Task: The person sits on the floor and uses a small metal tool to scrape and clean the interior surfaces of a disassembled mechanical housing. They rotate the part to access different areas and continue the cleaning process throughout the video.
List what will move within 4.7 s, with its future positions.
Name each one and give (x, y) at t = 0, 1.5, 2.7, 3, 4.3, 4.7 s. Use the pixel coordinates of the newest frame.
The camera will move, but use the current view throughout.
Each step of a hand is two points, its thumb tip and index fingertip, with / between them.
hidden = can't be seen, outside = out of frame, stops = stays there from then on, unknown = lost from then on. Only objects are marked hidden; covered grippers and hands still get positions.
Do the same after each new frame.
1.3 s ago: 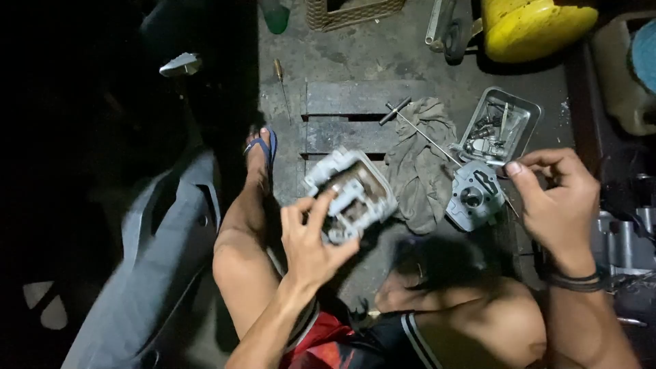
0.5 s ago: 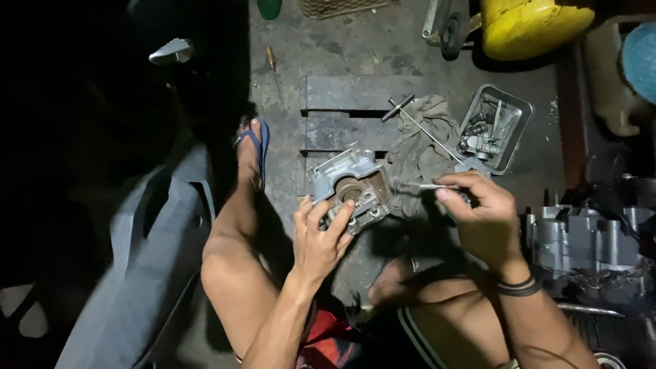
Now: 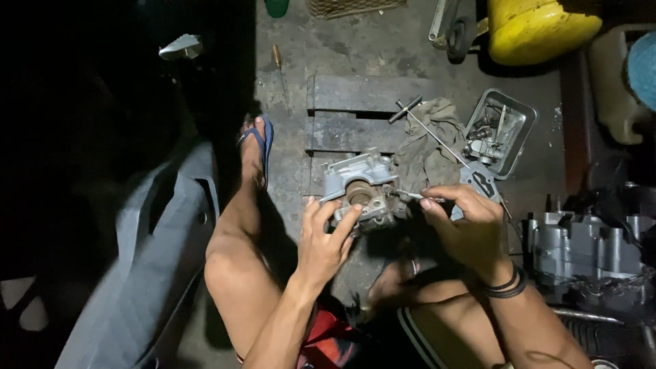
small metal scraping tool: (419, 197) (380, 180) (376, 191) (377, 193) (380, 183) (379, 182)
left hand: (355, 229)/(359, 206) (348, 221)/(342, 199) stops
right hand: (422, 200)/(426, 192) (385, 188)/(389, 180) (376, 198)/(395, 204) (377, 197)/(392, 202) (386, 183)/(387, 178) (380, 183)/(380, 178)

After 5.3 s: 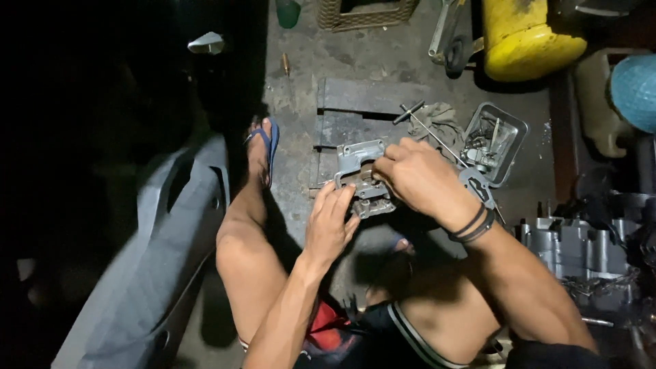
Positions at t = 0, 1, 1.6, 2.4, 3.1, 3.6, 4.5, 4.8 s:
small metal scraping tool: (376, 172) (422, 185) (421, 185) (412, 191) (418, 186) (436, 181) (405, 191) (425, 185)
left hand: (357, 214)/(352, 185) (361, 208)/(350, 166) (361, 209)/(352, 165) (358, 212)/(356, 170) stops
right hand: (375, 172)/(387, 173) (433, 190)/(437, 184) (432, 187)/(435, 188) (426, 190)/(426, 182) (422, 188)/(421, 184) (439, 188)/(439, 181) (424, 205)/(409, 194) (430, 193)/(423, 184)

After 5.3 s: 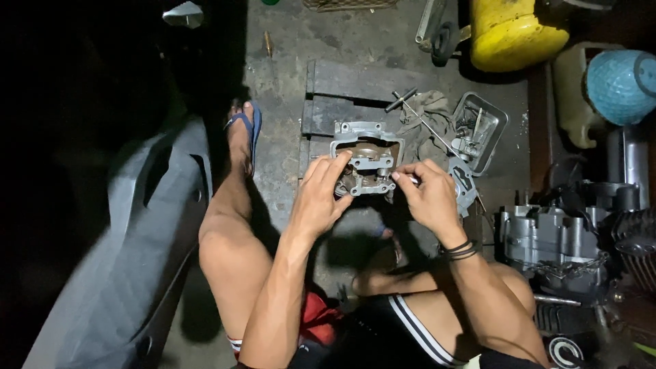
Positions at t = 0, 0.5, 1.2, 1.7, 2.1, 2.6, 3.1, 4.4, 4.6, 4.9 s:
silver engine cylinder head housing: (367, 162) (367, 161) (364, 163) (364, 162) (364, 162) (362, 160) (354, 158) (360, 162) stops
small metal scraping tool: (407, 176) (400, 175) (393, 174) (398, 178) (396, 178) (399, 172) (393, 158) (395, 172) (396, 170) (400, 170)
left hand: (350, 196)/(350, 153) (351, 195)/(350, 155) (350, 196)/(348, 156) (350, 196)/(348, 155) (351, 196)/(347, 151) (350, 193)/(343, 141) (349, 184)/(330, 134) (372, 197)/(345, 152) stops
right hand: (395, 176)/(398, 172) (394, 176)/(392, 173) (394, 179)/(392, 173) (406, 182)/(403, 176) (403, 182)/(400, 175) (400, 174)/(398, 168) (395, 161)/(396, 152) (401, 170)/(396, 168) (401, 169)/(397, 167) (405, 167)/(400, 165)

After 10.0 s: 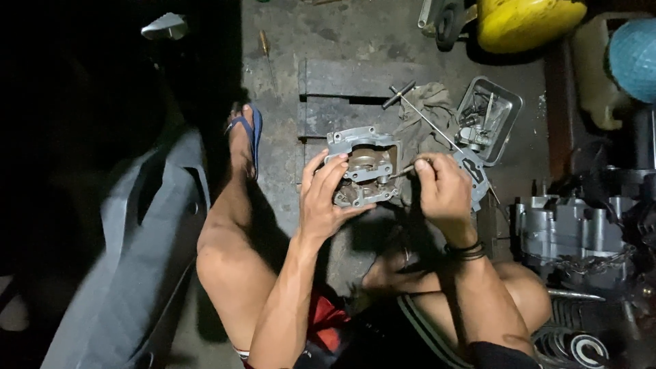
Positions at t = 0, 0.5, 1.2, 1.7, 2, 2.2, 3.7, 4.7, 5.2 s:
small metal scraping tool: (411, 167) (410, 169) (395, 174) (401, 171) (394, 177) (398, 173) (396, 170) (396, 173) (395, 177)
right hand: (410, 167)/(411, 163) (417, 161)/(414, 160) (396, 177)/(397, 178) (402, 173)/(402, 168) (396, 175)/(400, 173) (400, 174)/(402, 171) (396, 172)/(399, 167) (396, 179)/(410, 178) (395, 182)/(398, 179)

